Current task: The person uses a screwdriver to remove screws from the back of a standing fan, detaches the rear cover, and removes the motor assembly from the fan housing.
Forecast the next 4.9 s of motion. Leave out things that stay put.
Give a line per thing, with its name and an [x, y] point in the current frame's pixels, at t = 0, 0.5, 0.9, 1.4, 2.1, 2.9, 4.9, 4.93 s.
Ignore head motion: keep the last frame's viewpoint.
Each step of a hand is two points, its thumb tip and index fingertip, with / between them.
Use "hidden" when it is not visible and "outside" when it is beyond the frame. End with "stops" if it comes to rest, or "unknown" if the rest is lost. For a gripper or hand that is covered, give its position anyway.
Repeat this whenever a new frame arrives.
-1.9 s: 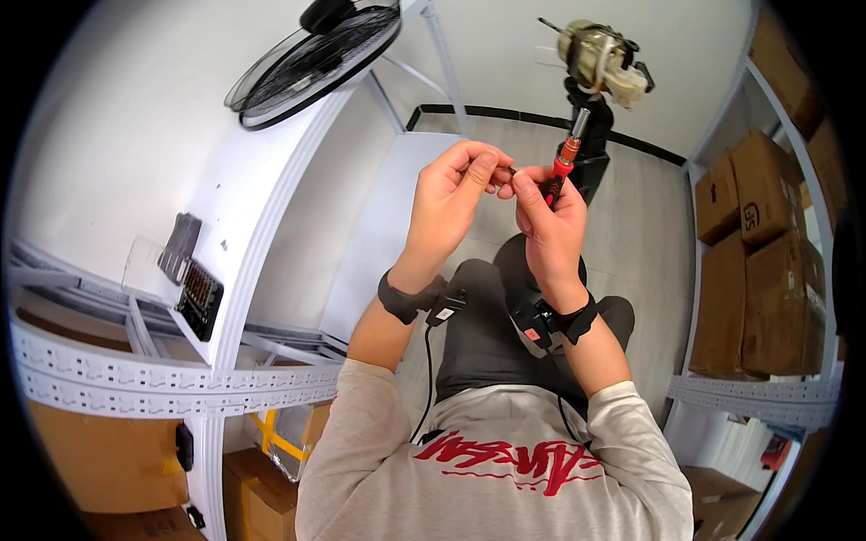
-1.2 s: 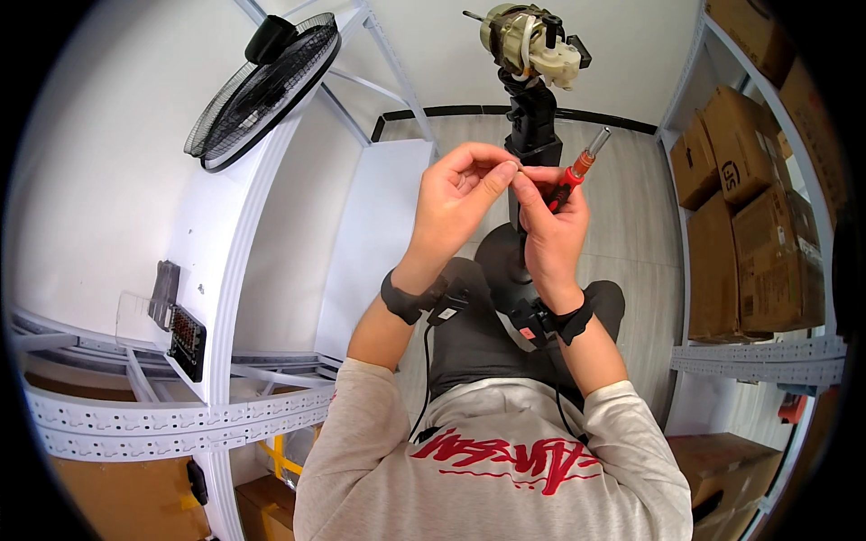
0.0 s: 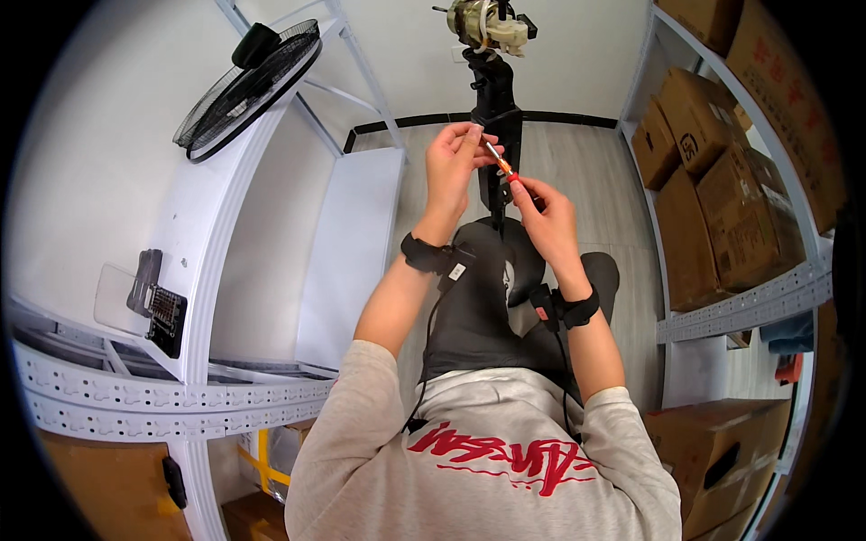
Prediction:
red and black screwdriver: [511, 176] [524, 180] [517, 179] [531, 161] [539, 141] [541, 137] [556, 128] [556, 128]
small metal screwdriver bit: [483, 138] [502, 143] [494, 143] [505, 126] [513, 110] hidden hidden hidden
left hand: [475, 126]/[481, 128] [498, 135]/[505, 137] [490, 141]/[498, 141] [514, 128]/[489, 105] [531, 121]/[500, 105] [535, 128]/[502, 115] [540, 123]/[509, 101] [539, 125]/[509, 101]
right hand: [514, 186]/[516, 184] [526, 186]/[519, 186] [513, 190]/[516, 182] [529, 171]/[530, 164] [541, 151]/[541, 144] [545, 147]/[548, 138] [563, 136]/[571, 136] [565, 134]/[570, 139]

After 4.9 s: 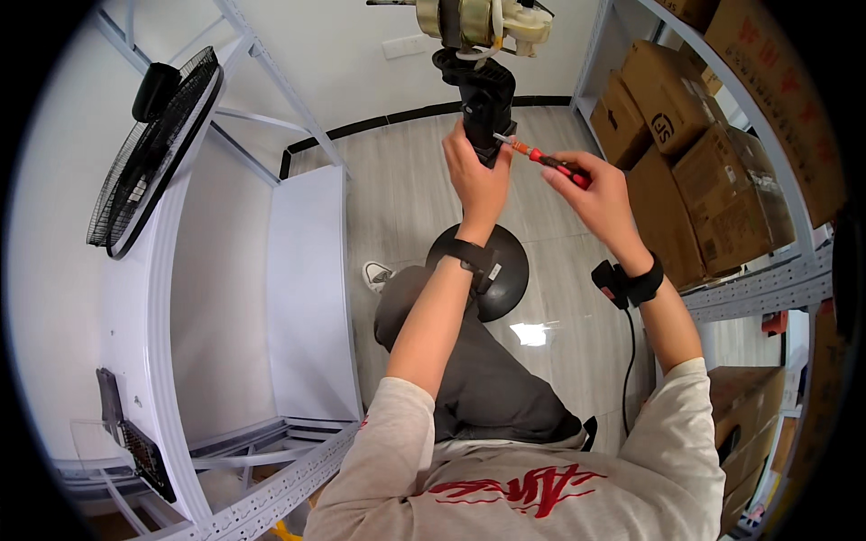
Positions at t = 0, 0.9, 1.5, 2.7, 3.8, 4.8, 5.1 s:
left hand: [510, 143]/[468, 118] [507, 159]/[455, 127] [500, 169]/[452, 137] stops
right hand: [552, 165]/[556, 166] [572, 150]/[546, 165] [563, 166]/[553, 161] [568, 170]/[566, 173] [567, 174]/[569, 184] [568, 183]/[583, 173] [564, 182]/[570, 177]

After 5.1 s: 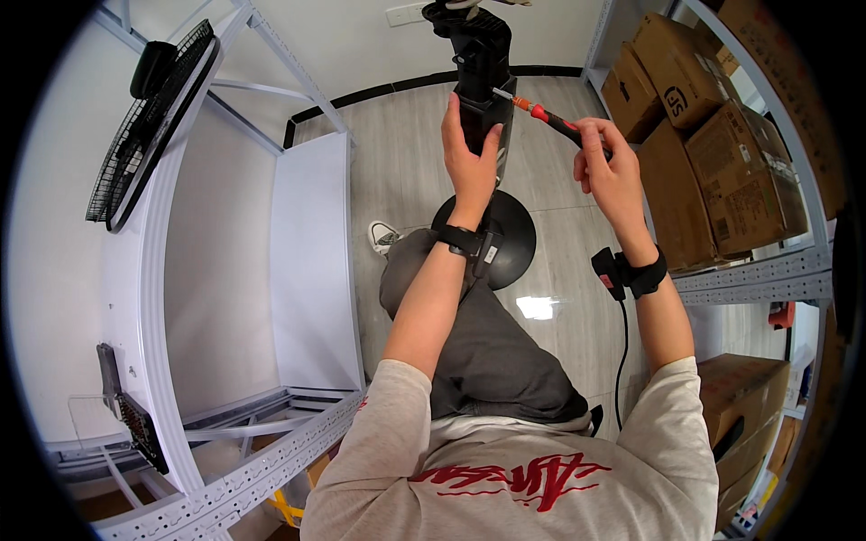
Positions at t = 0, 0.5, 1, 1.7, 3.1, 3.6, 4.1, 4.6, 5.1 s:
red and black screwdriver: [544, 115] [557, 115] [558, 149] [576, 99] [560, 92] [560, 91] [560, 92] [555, 92] [551, 93]
small metal screwdriver bit: hidden [498, 90] [502, 131] [521, 72] hidden hidden [507, 67] stops
left hand: [500, 128]/[451, 94] [491, 129]/[454, 101] [497, 134]/[484, 110] [435, 128]/[438, 122] [496, 130]/[461, 117] [494, 128]/[464, 120] [497, 130]/[463, 119] [491, 127]/[466, 121] [487, 128]/[465, 122]
right hand: [570, 137]/[576, 134] [588, 141]/[590, 129] [590, 169]/[591, 157] [605, 119]/[606, 113] [589, 107]/[581, 102] [589, 108]/[585, 103] [592, 109]/[585, 105] [583, 115]/[581, 104] [578, 107]/[581, 113]

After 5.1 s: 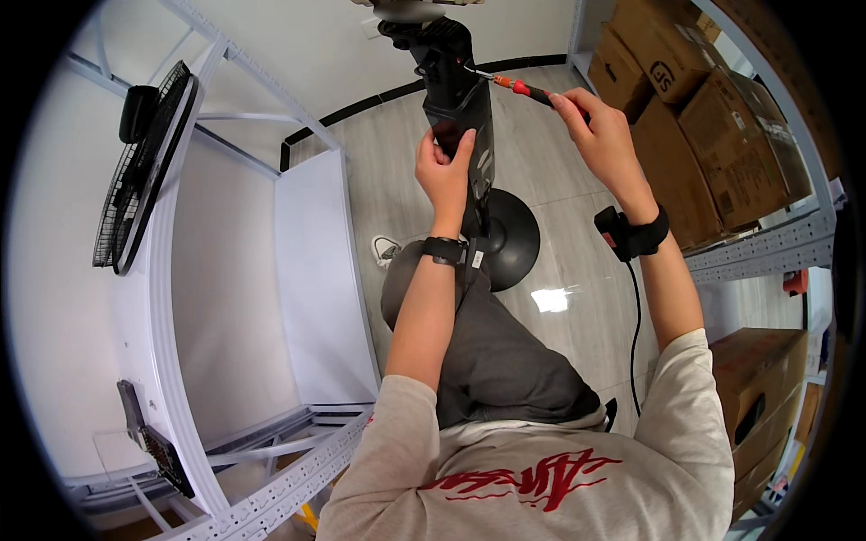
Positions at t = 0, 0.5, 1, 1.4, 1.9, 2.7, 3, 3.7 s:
right hand: [554, 99]/[560, 105] [560, 91]/[561, 123] [556, 104]/[569, 104] [554, 110]/[568, 99] [557, 95]/[561, 134] [562, 90]/[574, 134] [563, 95]/[577, 118] [556, 111]/[573, 120]

